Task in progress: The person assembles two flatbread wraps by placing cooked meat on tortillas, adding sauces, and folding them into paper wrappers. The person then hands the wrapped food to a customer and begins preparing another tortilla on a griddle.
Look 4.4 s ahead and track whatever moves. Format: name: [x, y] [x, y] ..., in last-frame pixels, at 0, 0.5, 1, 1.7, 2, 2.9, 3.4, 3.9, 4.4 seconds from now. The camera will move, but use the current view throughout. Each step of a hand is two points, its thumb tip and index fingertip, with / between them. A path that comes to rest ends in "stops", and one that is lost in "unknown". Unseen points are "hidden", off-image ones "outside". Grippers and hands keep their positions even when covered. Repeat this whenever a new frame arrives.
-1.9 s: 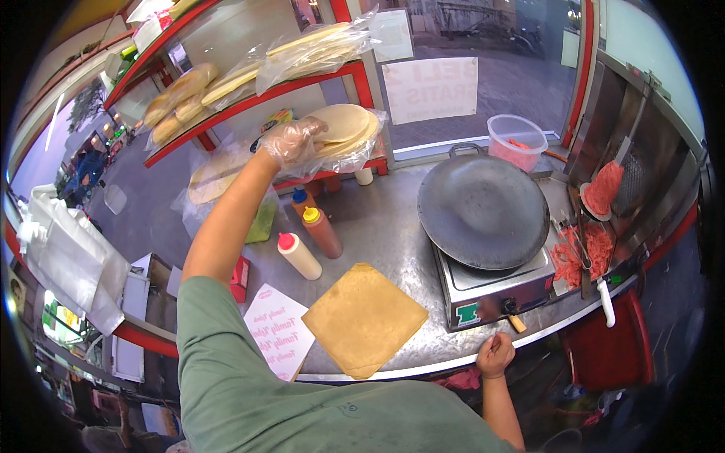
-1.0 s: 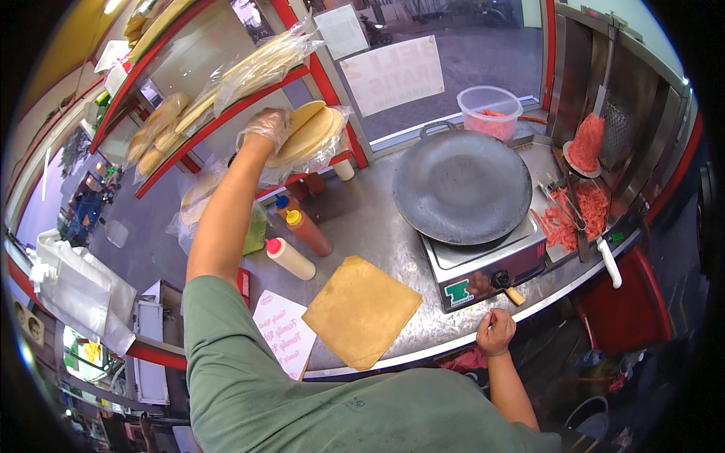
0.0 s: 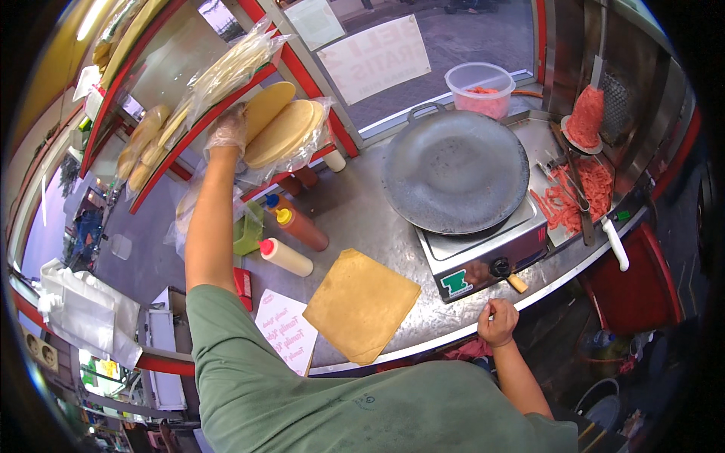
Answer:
round pale tortilla: [265, 109] [284, 131] [444, 160] stops
round pale tortilla: hidden hidden hidden hidden hidden [235, 50] [227, 53] [231, 41] [174, 85]
left hand: [243, 114]/[243, 104] [264, 127]/[263, 116] [429, 132]/[422, 109] [452, 177]/[432, 158] [485, 145]/[493, 128] [225, 58]/[228, 53] [220, 54]/[222, 64] [224, 46]/[222, 37] [161, 92]/[167, 86]
right hand: [489, 304]/[491, 301] [486, 307]/[489, 302] [480, 308]/[483, 303] [473, 330]/[475, 326] [474, 328]/[475, 325] [490, 303]/[491, 299] [491, 303]/[493, 297] [489, 306]/[490, 302] [488, 307]/[489, 302]

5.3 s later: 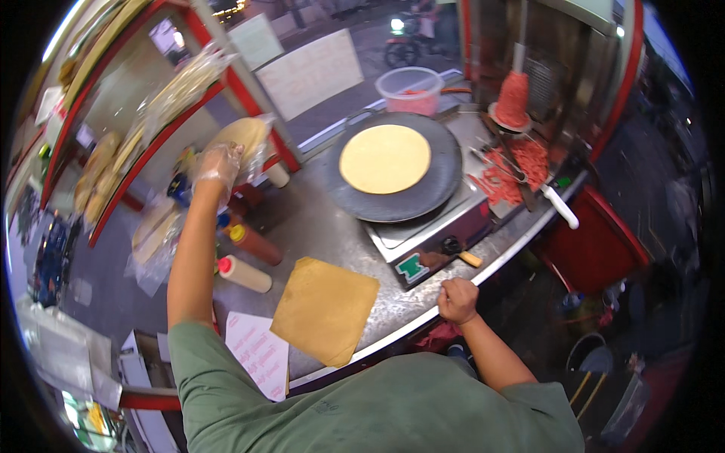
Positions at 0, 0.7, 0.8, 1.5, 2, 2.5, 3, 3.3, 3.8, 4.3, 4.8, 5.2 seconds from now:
round pale tortilla: [237, 140] [376, 174] [361, 182] [367, 168] [377, 164] [368, 171] [363, 179] [365, 174] [365, 176] [362, 180] [382, 175] [392, 172]
metal tongs: [500, 163] [500, 163] [500, 163] [500, 163] [500, 163] [500, 163] [488, 148] [460, 145] [456, 136] [502, 150] [527, 170] [508, 147]
left hand: [246, 153]/[239, 147] [387, 175]/[386, 153] [375, 182]/[364, 158] [390, 174]/[376, 154] [393, 177]/[386, 156] [387, 180]/[375, 157] [382, 189]/[370, 165] [384, 186]/[374, 163] [384, 186]/[371, 164] [384, 170]/[364, 152] [410, 180]/[392, 154] [429, 163]/[411, 150]
right hand: [443, 291]/[444, 285] [431, 311]/[430, 301] [432, 313]/[431, 304] [436, 299]/[435, 293] [437, 291]/[438, 285] [506, 219]/[500, 213] [498, 158]/[493, 151] [465, 154]/[464, 151] [463, 144]/[457, 144] [522, 171]/[512, 150] [539, 193]/[531, 179] [520, 169]/[514, 156]

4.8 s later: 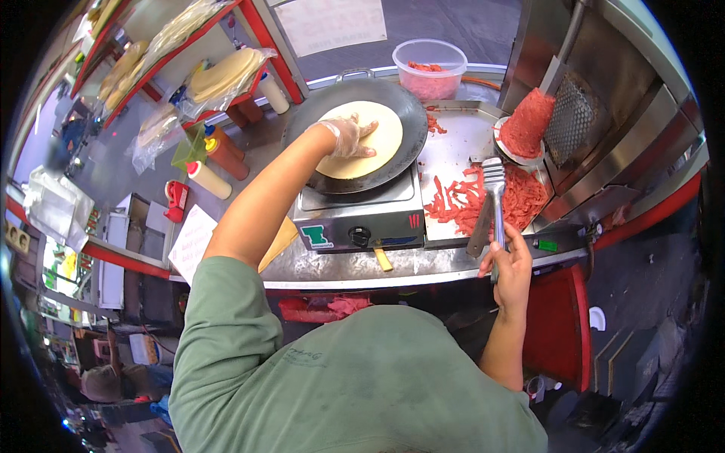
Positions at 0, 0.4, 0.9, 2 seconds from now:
metal tongs: [496, 210] [498, 173] [501, 178] hidden
left hand: [374, 156]/[375, 123] [395, 147]/[389, 127] [264, 281]/[271, 284] [245, 260]/[245, 257]
right hand: [493, 243]/[498, 222] [498, 204]/[504, 186] [508, 198]/[517, 185] outside

